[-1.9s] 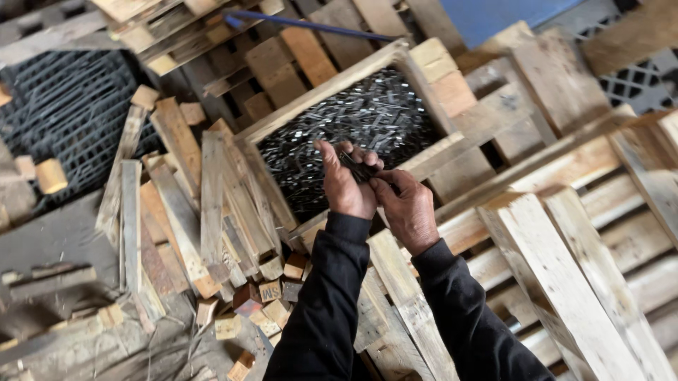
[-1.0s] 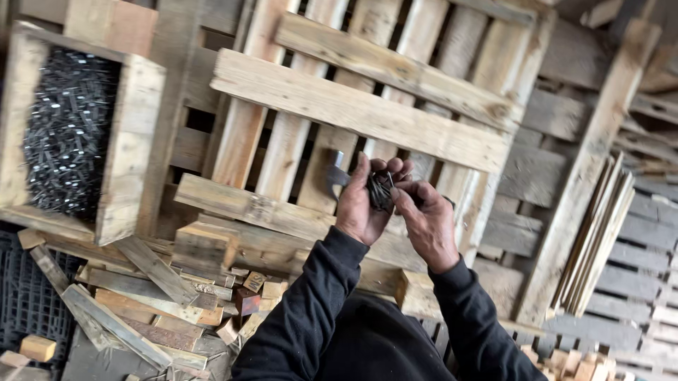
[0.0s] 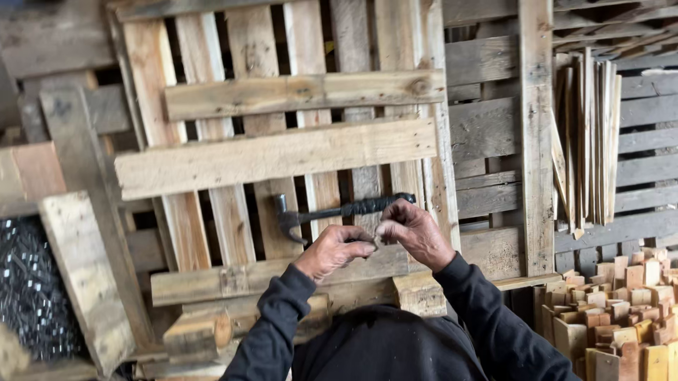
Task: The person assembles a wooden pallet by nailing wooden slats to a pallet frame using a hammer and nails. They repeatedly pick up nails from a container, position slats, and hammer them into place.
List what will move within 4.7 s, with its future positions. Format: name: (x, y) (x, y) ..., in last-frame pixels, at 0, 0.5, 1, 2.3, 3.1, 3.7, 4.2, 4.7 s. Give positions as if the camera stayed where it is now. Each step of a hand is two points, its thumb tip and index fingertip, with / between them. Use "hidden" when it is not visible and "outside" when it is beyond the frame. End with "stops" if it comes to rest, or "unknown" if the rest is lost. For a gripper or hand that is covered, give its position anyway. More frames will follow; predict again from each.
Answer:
claw hammer with black grip: (339, 212) (352, 229) (457, 233) (438, 238) (455, 192) (631, 218) (637, 272) (583, 224)
handful of nails: (367, 241) (405, 132) (396, 136) (403, 132) (402, 129) (389, 122) (375, 104) (374, 105)
left hand: (371, 246)/(373, 247) (418, 134)/(411, 130) (411, 133)/(404, 132) (420, 136)/(415, 132) (421, 140)/(417, 137) (400, 110)/(403, 94) (383, 97)/(384, 93) (381, 95)/(380, 93)
right hand: (379, 226)/(385, 220) (379, 242)/(377, 223) (454, 278)/(457, 270) (429, 278)/(431, 283) (452, 242)/(449, 247) (506, 247)/(489, 235) (547, 237)/(529, 228) (521, 223)/(507, 220)

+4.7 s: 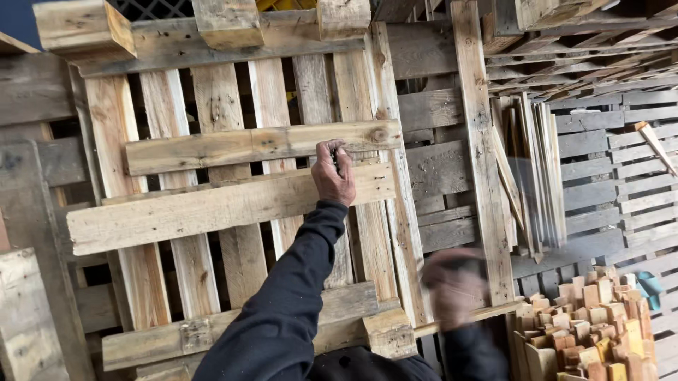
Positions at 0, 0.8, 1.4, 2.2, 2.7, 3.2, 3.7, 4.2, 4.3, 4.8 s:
claw hammer with black grip: (519, 265) (455, 226) (405, 225) (413, 221) (410, 228) (421, 247) (406, 240) (421, 237) (403, 237) (400, 238)
handful of nails: (335, 155) (319, 144) (334, 207) (344, 217) (342, 217) (335, 209) (332, 207) (330, 183) (334, 185) (336, 181)
left hand: (340, 146)/(340, 144) (329, 141)/(323, 123) (322, 190)/(332, 185) (332, 201)/(338, 202) (331, 194)/(340, 201) (330, 183)/(335, 194) (336, 190)/(340, 183) (348, 181)/(347, 178) (352, 182)/(350, 178) (356, 190)/(357, 183)
right hand: (471, 262)/(460, 259) (427, 261)/(423, 261) (410, 253)/(408, 257) (415, 253)/(411, 259) (410, 257)/(410, 264) (406, 281)/(401, 277) (403, 270)/(400, 276) (413, 276)/(408, 275) (407, 272)/(405, 276) (416, 277)/(414, 283)

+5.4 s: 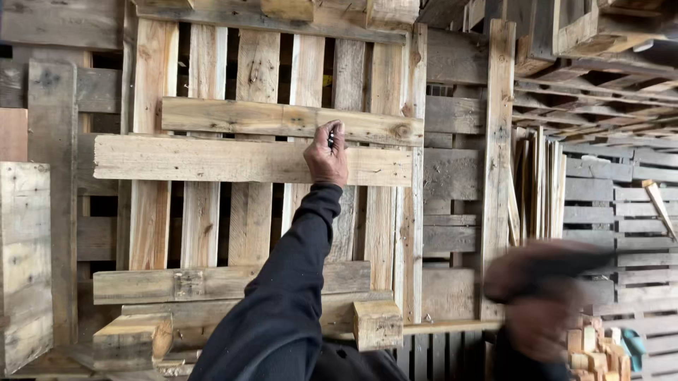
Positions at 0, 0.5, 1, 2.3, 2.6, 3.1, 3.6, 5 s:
claw hammer with black grip: (599, 260) (594, 261) (592, 268) (265, 193) (269, 204) (228, 166) (238, 155) (250, 133)
handful of nails: (332, 138) (329, 137) (325, 136) (126, 144) (128, 148) (136, 143) (112, 130) (88, 121)
left hand: (339, 124)/(336, 121) (336, 125)/(331, 117) (333, 126)/(331, 115) (132, 128)/(129, 125) (136, 135)/(132, 130) (156, 137)/(152, 126) (127, 113)/(129, 122) (87, 97)/(105, 101)
right hand: (527, 265)/(503, 261) (602, 266)/(564, 252) (530, 276)/(498, 250) (267, 223)/(280, 232) (270, 232)/(282, 242) (246, 207)/(259, 212) (245, 191)/(267, 203) (212, 188)/(206, 182)

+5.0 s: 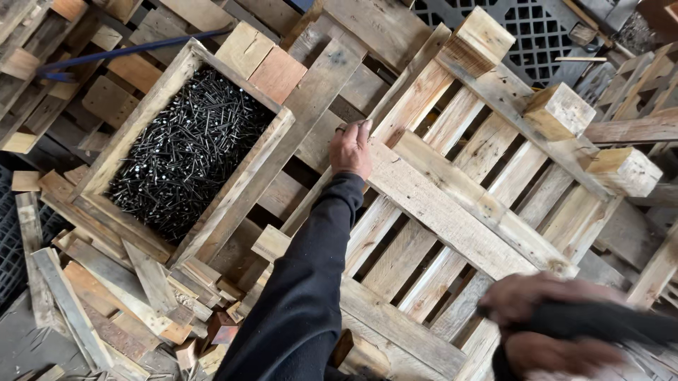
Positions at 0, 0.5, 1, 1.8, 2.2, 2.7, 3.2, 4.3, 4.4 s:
claw hammer with black grip: (614, 323) (645, 300) (538, 247) (457, 206) (418, 225) (423, 236) (435, 225) (511, 251) (425, 208)
handful of nails: (347, 130) hidden hidden hidden (343, 187) (341, 168) (352, 168) (328, 174) (329, 174)
left hand: (369, 118)/(367, 122) (360, 118)/(351, 128) (358, 122)/(353, 131) (354, 124)/(354, 120) (336, 165)/(342, 171) (357, 160)/(358, 164) (370, 164)/(371, 157) (330, 161)/(329, 158) (331, 161)/(331, 156)
right hand: (522, 318)/(483, 287) (581, 311)/(538, 263) (604, 290)/(566, 272) (449, 247)/(438, 252) (419, 266)/(412, 277) (418, 270)/(415, 281) (427, 267)/(418, 268) (499, 265)/(468, 243) (443, 240)/(439, 255)

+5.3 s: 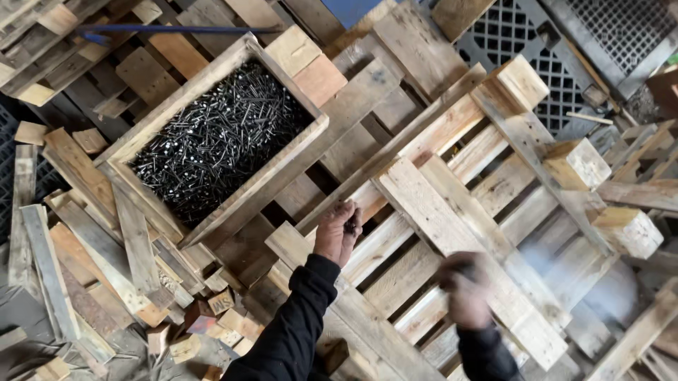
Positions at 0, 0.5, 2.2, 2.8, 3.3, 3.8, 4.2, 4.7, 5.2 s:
claw hammer with black grip: (519, 277) (454, 256) (417, 377) (417, 377) (417, 377) (396, 335) (502, 379) (470, 380) outside
handful of nails: (351, 223) (336, 277) hidden hidden (385, 378) (390, 280) (444, 260) (459, 261) (467, 258)
left hand: (346, 202)/(349, 207) (336, 257)/(340, 268) unknown
right hand: (461, 253)/(446, 262) (449, 293)/(440, 285) outside unknown

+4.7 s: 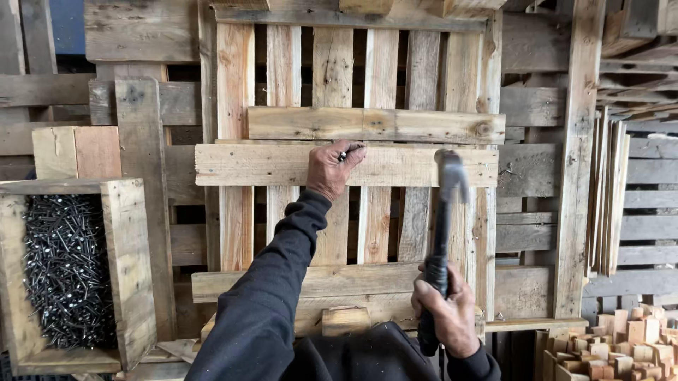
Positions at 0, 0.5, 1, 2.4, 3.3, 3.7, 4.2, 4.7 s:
claw hammer with black grip: (441, 238) (453, 233) (452, 228) hidden (532, 188) (423, 200) stops
handful of nails: (344, 156) (345, 148) (349, 158) (308, 118) (296, 116) (320, 189) (322, 187) (329, 170)
left hand: (363, 151)/(362, 148) (364, 151)/(365, 147) (369, 161)/(369, 154) (310, 107)/(313, 106) (300, 103)/(304, 105) (310, 171)/(312, 168) (328, 166)/(334, 162) (345, 162)/(341, 155)
right hand: (418, 284)/(421, 270) (434, 274)/(430, 267) (434, 268)/(423, 263) (636, 289)/(595, 255) (486, 230)/(470, 225) (424, 237)/(426, 245) (425, 239)/(426, 241) (428, 238)/(422, 237)

